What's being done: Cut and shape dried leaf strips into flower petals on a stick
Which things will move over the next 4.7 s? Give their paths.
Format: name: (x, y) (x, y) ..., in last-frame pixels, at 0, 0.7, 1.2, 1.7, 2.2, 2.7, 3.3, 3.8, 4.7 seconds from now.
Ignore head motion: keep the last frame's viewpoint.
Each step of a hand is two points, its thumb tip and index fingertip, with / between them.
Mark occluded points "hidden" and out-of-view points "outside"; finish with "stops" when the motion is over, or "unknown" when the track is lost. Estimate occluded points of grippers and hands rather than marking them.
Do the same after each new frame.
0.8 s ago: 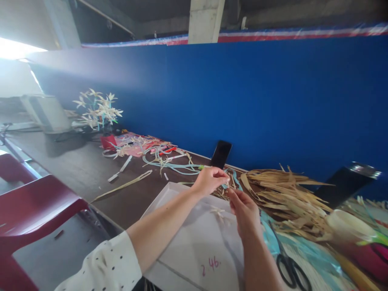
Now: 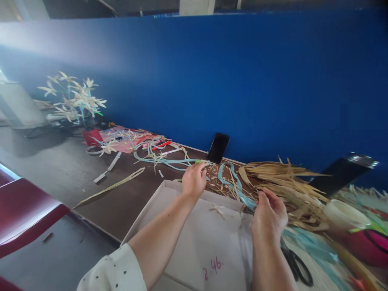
black-handled scissors: (293, 260) (293, 260) (293, 260) (293, 260) (293, 260) (293, 260) (293, 260) (293, 260) (286, 253)
broad pointed dried leaf piece: (244, 175) (244, 175) (244, 175) (244, 175) (231, 173) (216, 169) (222, 171) (222, 174) (218, 174)
left hand: (205, 170)/(206, 164) (224, 195)/(228, 196) (221, 192)/(226, 193) (214, 185)/(221, 184) (214, 183)/(219, 180) (221, 175)/(221, 177) (225, 175)/(225, 182) (230, 182)/(230, 183) (228, 182)/(228, 181)
right hand: (261, 192)/(265, 187) (235, 193)/(235, 193) (240, 192)/(239, 188) (261, 169)/(260, 167) unknown

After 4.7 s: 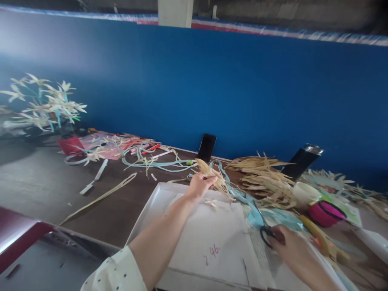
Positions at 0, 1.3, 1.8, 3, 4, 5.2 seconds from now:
black-handled scissors: (267, 230) (213, 209) (210, 194) (221, 194) (260, 208) (255, 209)
broad pointed dried leaf piece: (209, 171) (199, 166) (199, 171) (205, 175) (203, 170) (217, 175)
left hand: (218, 177)/(218, 176) (210, 167)/(209, 168) (209, 171)/(209, 173) (219, 176)/(218, 179) (211, 171)/(210, 176) (223, 186)/(229, 183)
right hand: (269, 236)/(271, 235) (211, 208)/(208, 207) (209, 195)/(207, 192) (217, 196)/(217, 190) (257, 210)/(266, 215) (253, 208)/(259, 210)

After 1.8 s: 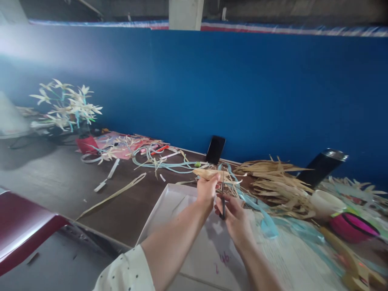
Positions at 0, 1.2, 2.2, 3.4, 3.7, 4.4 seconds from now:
black-handled scissors: (222, 199) (234, 199) (275, 216) (271, 217) (261, 209) (274, 237)
broad pointed dried leaf piece: (209, 174) (215, 178) (212, 172) (227, 179) stops
left hand: (219, 174)/(219, 175) (229, 179)/(228, 183) (220, 173)/(220, 179) (234, 190)/(240, 187) (235, 193)/(240, 193) (235, 190)/(234, 188)
right hand: (219, 199)/(217, 195) (228, 200)/(227, 194) (271, 217)/(281, 224) (266, 215)/(273, 218) (256, 206)/(259, 199) (271, 237)/(284, 247)

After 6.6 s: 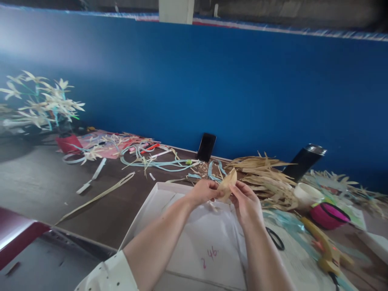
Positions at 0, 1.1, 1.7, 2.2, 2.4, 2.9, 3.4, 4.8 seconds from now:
black-handled scissors: (273, 236) (273, 236) (273, 236) (273, 236) (273, 236) (273, 236) (273, 236) (262, 231)
broad pointed dried leaf piece: (228, 184) (238, 183) (221, 177) (224, 181) (222, 179) (208, 174) (215, 178) (217, 179)
left hand: (226, 193)/(220, 195) (230, 195)/(229, 188) (220, 176)/(222, 180) (219, 179)/(220, 182) (224, 183)/(222, 183) (210, 170)/(211, 174) (215, 174)/(212, 186) (220, 184)/(217, 187)
right hand: (232, 184)/(232, 182) (236, 184)/(239, 189) (239, 182)/(233, 178) (228, 186)/(226, 186) (226, 186)/(225, 185) (222, 189)/(220, 188) (220, 188)/(220, 192) (273, 240)/(267, 230)

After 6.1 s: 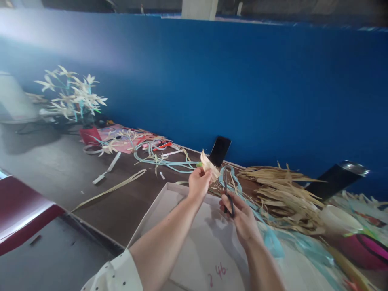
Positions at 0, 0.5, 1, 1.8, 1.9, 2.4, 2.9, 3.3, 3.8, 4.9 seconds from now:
broad pointed dried leaf piece: (209, 166) (211, 168) (212, 168) (212, 168) (212, 168) (211, 167) (211, 167) (214, 169) (213, 168) (219, 171)
left hand: (212, 169)/(211, 173) (215, 172)/(213, 175) (215, 173)/(214, 175) (214, 172)/(213, 176) (214, 171)/(213, 175) (212, 170)/(211, 175) (213, 170)/(211, 176) (215, 172)/(213, 180) (214, 171)/(213, 178) (219, 174)/(217, 180)

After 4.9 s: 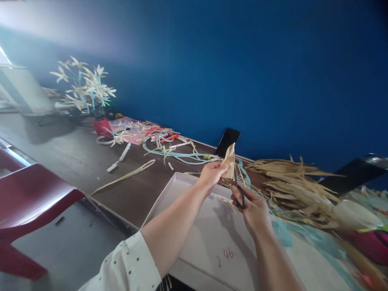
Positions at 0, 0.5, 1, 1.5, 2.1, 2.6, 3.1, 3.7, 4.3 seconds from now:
broad pointed dried leaf piece: (229, 162) (229, 162) (228, 160) (229, 159) (227, 158) (227, 158) (228, 158) (234, 161) (237, 160)
left hand: (229, 164)/(226, 170) (235, 167)/(229, 172) (224, 159)/(226, 169) (224, 158)/(223, 166) (220, 157)/(219, 167) (219, 157)/(218, 167) (220, 156)/(218, 167) (226, 162)/(226, 169) (228, 163)/(228, 167)

